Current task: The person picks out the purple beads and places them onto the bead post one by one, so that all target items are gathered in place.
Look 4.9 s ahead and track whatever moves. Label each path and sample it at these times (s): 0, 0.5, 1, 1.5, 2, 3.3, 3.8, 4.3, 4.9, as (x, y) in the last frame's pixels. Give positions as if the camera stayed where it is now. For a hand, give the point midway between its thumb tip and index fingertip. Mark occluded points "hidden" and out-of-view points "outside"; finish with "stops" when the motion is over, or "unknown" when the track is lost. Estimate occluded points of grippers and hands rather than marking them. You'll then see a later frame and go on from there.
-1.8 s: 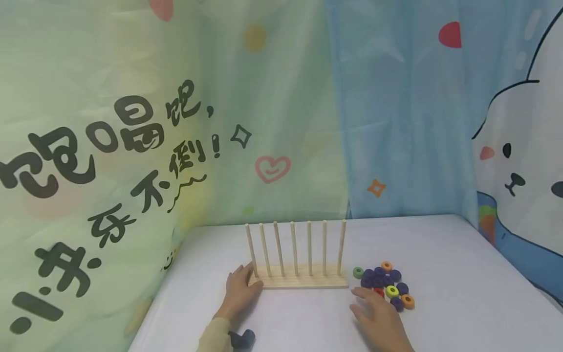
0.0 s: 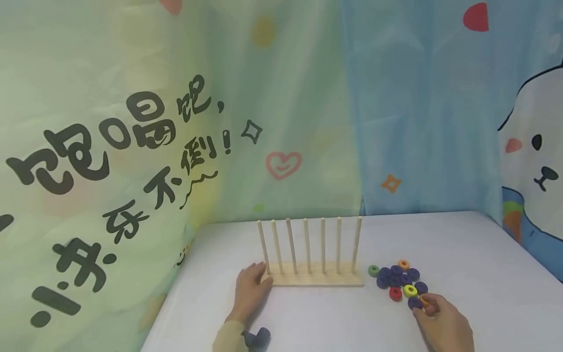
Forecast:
purple bead: (414, 303) (413, 304) (413, 305) (411, 303) (405, 303) (376, 307) (366, 311) (361, 312) (354, 309)
right hand: (421, 299) (416, 299) (416, 301) (413, 299) (406, 298) (377, 303) (370, 307) (363, 308) (357, 305)

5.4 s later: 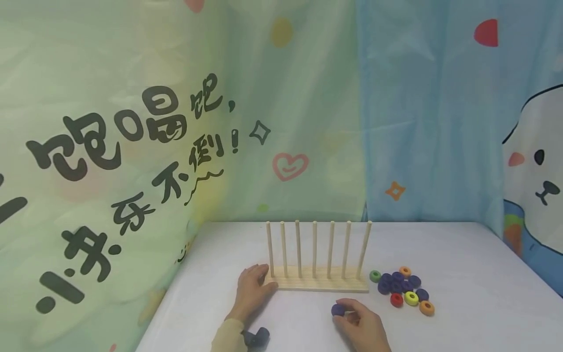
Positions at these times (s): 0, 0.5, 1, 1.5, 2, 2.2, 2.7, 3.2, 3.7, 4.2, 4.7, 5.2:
purple bead: (338, 310) (321, 307) (312, 302) (307, 290) (302, 274) (301, 267) (295, 251) (290, 238) (284, 227) (277, 218) (272, 219) (269, 221)
right hand: (341, 306) (323, 303) (316, 297) (311, 286) (307, 271) (305, 265) (299, 248) (294, 236) (288, 224) (281, 217) (276, 217) (274, 220)

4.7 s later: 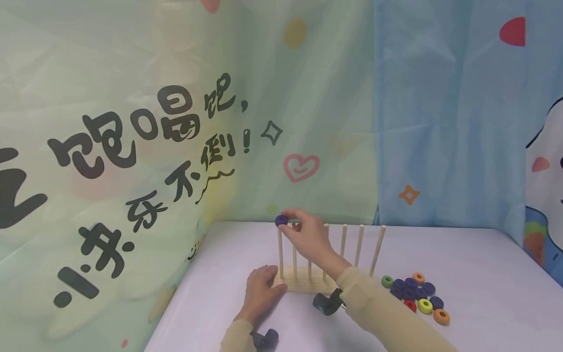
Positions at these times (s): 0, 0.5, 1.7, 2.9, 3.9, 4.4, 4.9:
purple bead: (281, 220) (279, 222) (282, 276) stops
right hand: (287, 218) (284, 221) (287, 224) (321, 256) (355, 283) (371, 285) (387, 284)

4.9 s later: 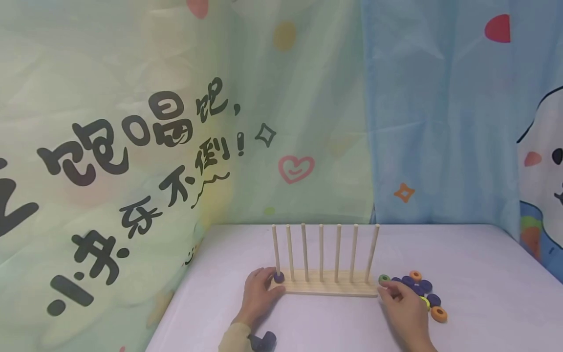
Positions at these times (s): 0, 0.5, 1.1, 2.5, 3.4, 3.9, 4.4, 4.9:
purple bead: (392, 292) (392, 292) (391, 292) (388, 293) (381, 299) (375, 301) (371, 299) (367, 297)
right hand: (384, 282) (396, 281) (400, 285) (393, 291) (384, 296) (378, 297) (375, 296) (370, 294)

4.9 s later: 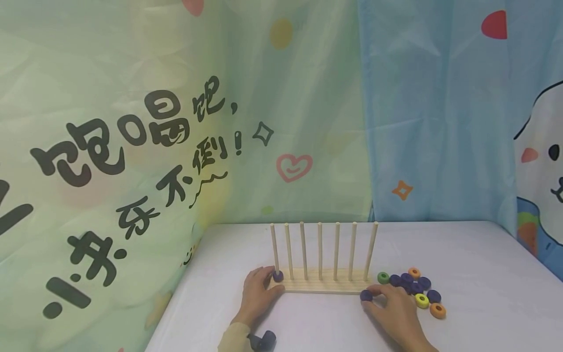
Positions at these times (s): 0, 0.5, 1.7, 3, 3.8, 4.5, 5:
purple bead: (366, 295) (365, 296) (342, 301) (326, 296) (307, 273) (292, 259) (286, 245)
right hand: (370, 292) (368, 293) (345, 297) (330, 291) (311, 269) (296, 256) (290, 243)

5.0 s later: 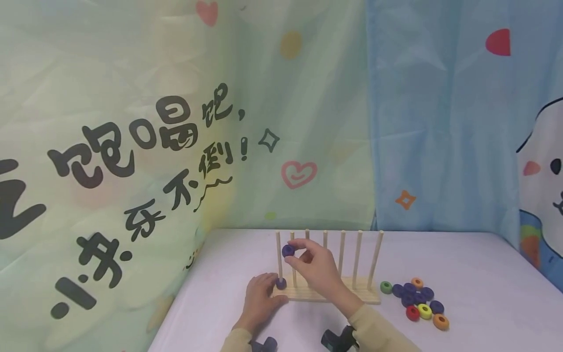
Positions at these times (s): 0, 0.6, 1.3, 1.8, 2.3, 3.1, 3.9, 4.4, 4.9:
purple bead: (289, 250) (283, 235) (276, 228) (278, 226) (278, 232) (280, 278) stops
right hand: (294, 249) (289, 233) (282, 226) (283, 225) (283, 230) (285, 230) (300, 255) (314, 273) (332, 284)

